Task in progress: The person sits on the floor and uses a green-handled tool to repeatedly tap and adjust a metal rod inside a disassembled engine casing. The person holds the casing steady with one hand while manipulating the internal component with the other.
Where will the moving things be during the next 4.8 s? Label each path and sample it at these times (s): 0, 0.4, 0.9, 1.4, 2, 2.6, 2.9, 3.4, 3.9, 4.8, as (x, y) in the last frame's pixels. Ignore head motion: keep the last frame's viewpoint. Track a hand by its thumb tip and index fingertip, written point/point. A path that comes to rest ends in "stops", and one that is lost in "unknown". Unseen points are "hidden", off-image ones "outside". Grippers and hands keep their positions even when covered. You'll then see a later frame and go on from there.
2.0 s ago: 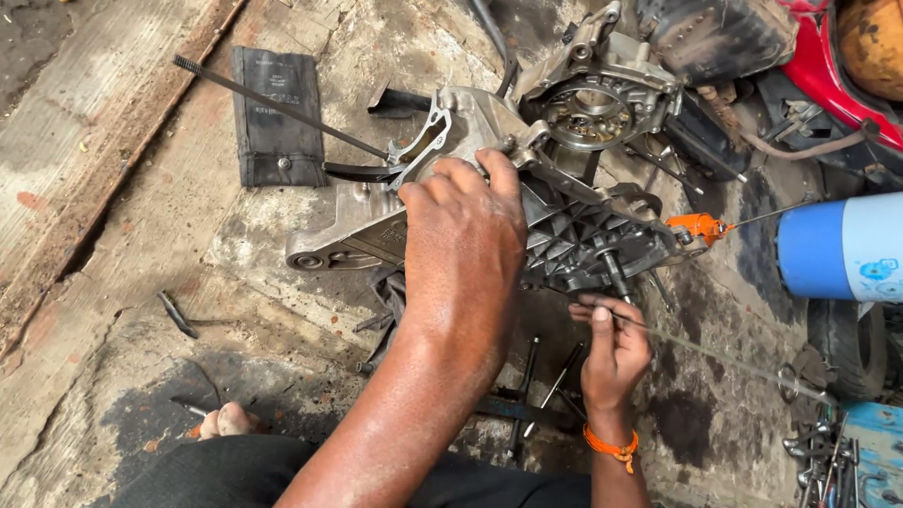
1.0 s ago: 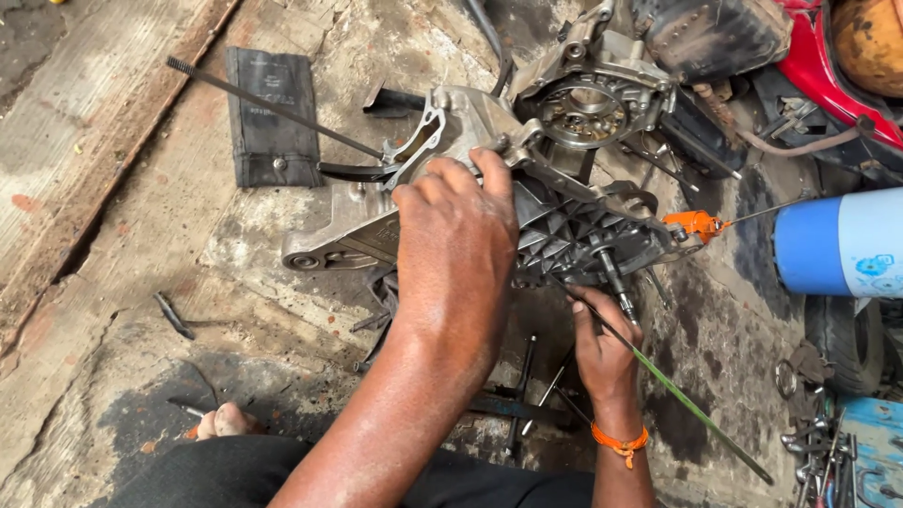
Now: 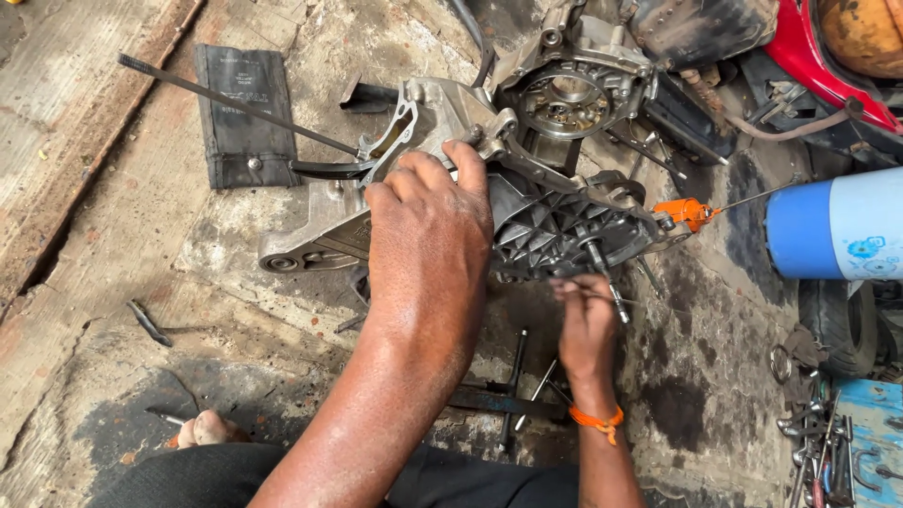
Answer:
green hacksaw blade: (610, 298) (639, 315) (679, 338) (689, 338) (672, 336) (667, 342) (643, 359) (635, 376) (623, 382) (623, 376)
left hand: (445, 227)/(442, 136) (448, 225)/(444, 136) (448, 219)/(442, 134) (444, 223)/(440, 136) (446, 220)/(441, 137) (441, 221)/(453, 135) (434, 210)/(446, 144) (451, 192)/(444, 164) (456, 199)/(452, 166) (455, 203)/(456, 162)
right hand: (572, 284)/(567, 283) (574, 279)/(569, 280) (573, 283)/(569, 281) (565, 287)/(555, 284) (566, 285)/(556, 281) (562, 287)/(557, 277) (562, 287)/(554, 282) (562, 293)/(549, 289) (561, 294)/(551, 289) (557, 296)/(545, 295)

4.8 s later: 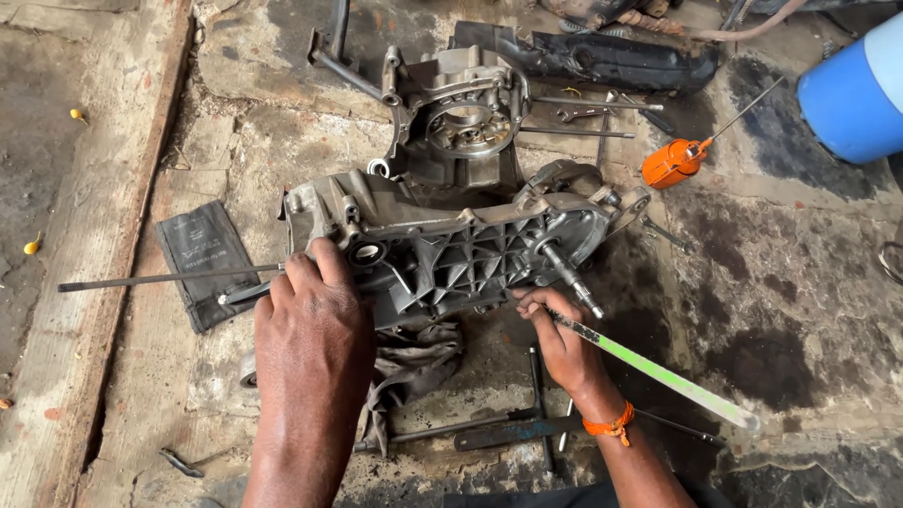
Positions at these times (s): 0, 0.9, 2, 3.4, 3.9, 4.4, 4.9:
green hacksaw blade: (635, 361) (617, 382) (660, 322) (614, 386) (579, 399) (629, 363) (604, 277)
left hand: (329, 294)/(315, 261) (328, 292)/(313, 253) (331, 300)/(312, 249) (333, 298)/(312, 245) (334, 299)/(313, 242) (333, 302)/(317, 235) (338, 307)/(307, 230)
right hand: (535, 303)/(525, 306) (541, 298)/(530, 297) (544, 303)/(533, 306) (532, 297)/(524, 298) (535, 305)/(527, 304) (536, 307)/(527, 301) (551, 306)/(537, 324)

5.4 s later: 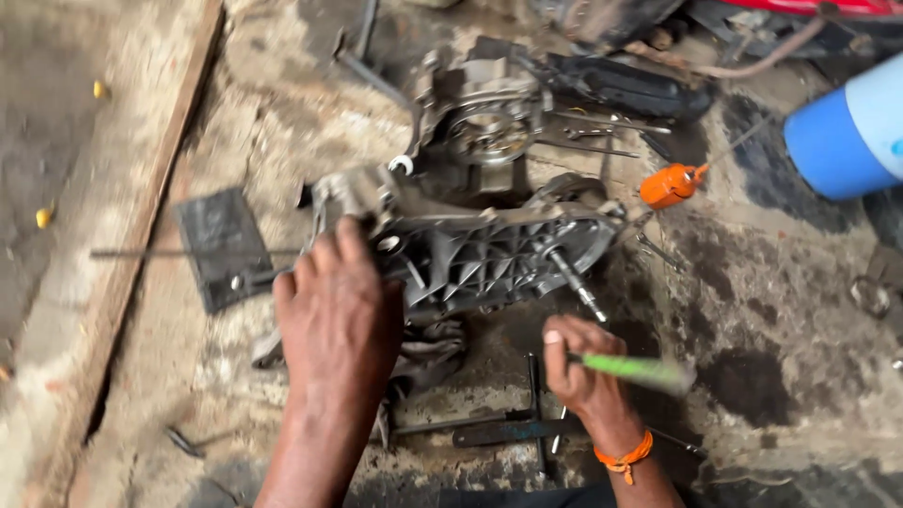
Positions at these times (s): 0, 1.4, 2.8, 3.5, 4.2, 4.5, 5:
green hacksaw blade: (621, 367) (541, 386) (547, 397) (560, 398) (576, 391) (556, 389) (556, 393)
left hand: (362, 281)/(337, 226) (435, 273)/(386, 212) (436, 274)/(386, 212) (437, 274)/(389, 213) (437, 278)/(384, 216) stops
right hand: (561, 326)/(557, 327) (535, 321)/(536, 300) (532, 330)/(537, 307) (527, 317)/(530, 303) (525, 315)/(525, 303) (523, 315)/(523, 300) (545, 322)/(524, 308)

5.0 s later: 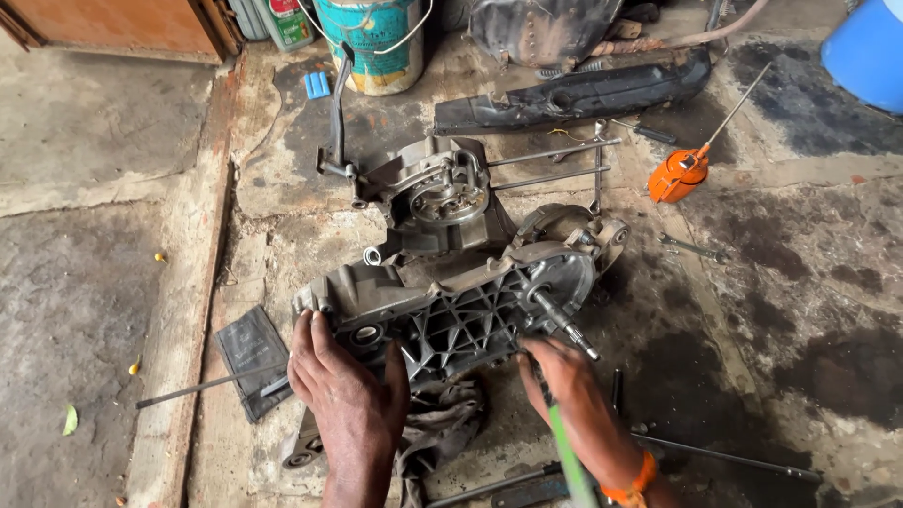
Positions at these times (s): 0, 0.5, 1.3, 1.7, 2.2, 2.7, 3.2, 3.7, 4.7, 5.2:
left hand: (394, 348)/(313, 316) (396, 347)/(314, 316) (393, 347)/(311, 314) (392, 348)/(311, 315) (392, 349)/(309, 317) (393, 351)/(312, 318) (378, 359)/(309, 318) (363, 349)/(305, 311) (385, 358)/(311, 320) (382, 360)/(304, 322)
right hand: (532, 361)/(514, 348) (521, 355)/(521, 342) (523, 358)/(520, 340) (515, 357)/(520, 340) (528, 368)/(514, 354) (531, 367)/(519, 344) (532, 367)/(517, 350) (516, 381)/(514, 356) (537, 363)/(531, 342) (529, 365)/(524, 343)

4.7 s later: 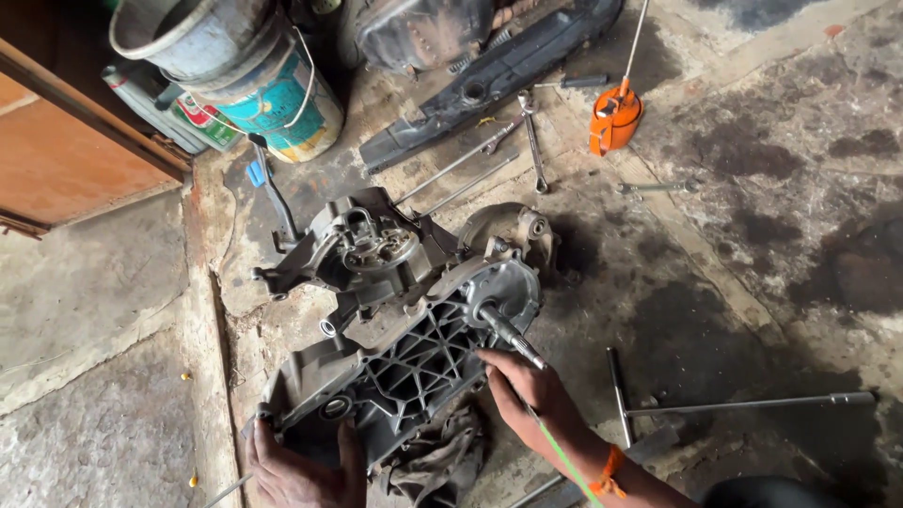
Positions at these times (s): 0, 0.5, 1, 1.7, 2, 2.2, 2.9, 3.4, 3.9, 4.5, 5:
green hacksaw blade: (547, 433) (536, 437) (533, 434) (530, 432) (516, 455) (522, 449) (541, 438) (526, 443) (539, 424) (557, 399) (541, 421)
left hand: (346, 421)/(254, 421) (343, 424)/(249, 424) (345, 423)/(250, 423) (344, 425)/(249, 423) (345, 425)/(249, 423) (346, 425)/(250, 423) (350, 423)/(257, 421) (350, 420)/(255, 418) (351, 416)/(255, 421) (336, 427)/(251, 417) (329, 433)/(248, 419)
right hand: (490, 375)/(480, 354) (485, 378)/(477, 357) (486, 377)/(472, 351) (485, 372)/(470, 344) (486, 381)/(467, 354) (493, 367)/(473, 340) (489, 373)/(475, 344) (490, 370)/(481, 351) (482, 367)/(474, 344) (481, 343)/(478, 325) (470, 350)/(463, 334)

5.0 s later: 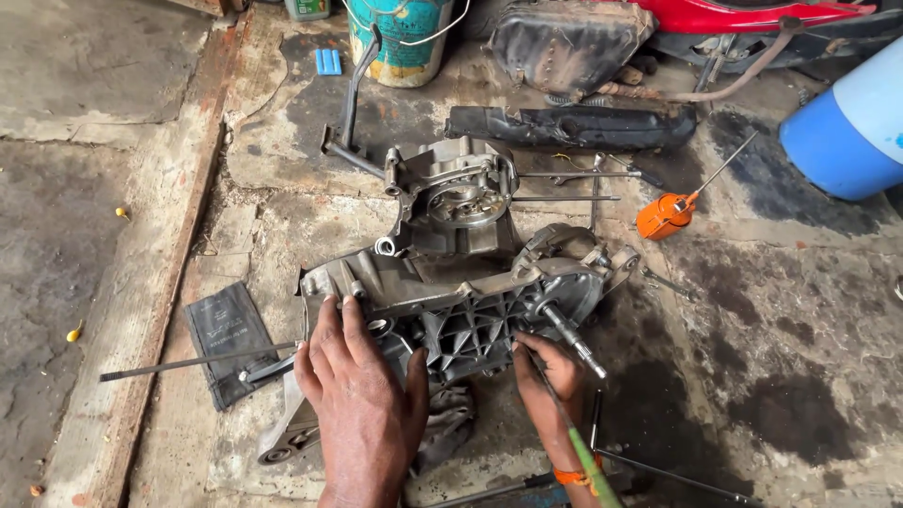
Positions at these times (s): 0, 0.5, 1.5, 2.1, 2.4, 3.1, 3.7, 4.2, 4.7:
green hacksaw blade: (573, 432) (568, 433) (667, 434) (576, 430) (582, 438) (573, 431) (564, 438) (575, 435) (597, 443)
left hand: (418, 357)/(341, 300) (415, 360)/(341, 297) (413, 361)/(339, 297) (414, 359)/(339, 297) (432, 359)/(376, 304) (426, 359)/(376, 306) (426, 359)/(376, 307) (427, 360)/(378, 310) (423, 357)/(384, 310)
right hand: (521, 346)/(522, 330) (523, 347)/(524, 333) (554, 361)/(554, 350) (537, 344)/(536, 330) (540, 353)/(538, 338) (538, 358)/(538, 346) (541, 361)/(537, 347) (537, 352)/(538, 338) (546, 370)/(540, 347)

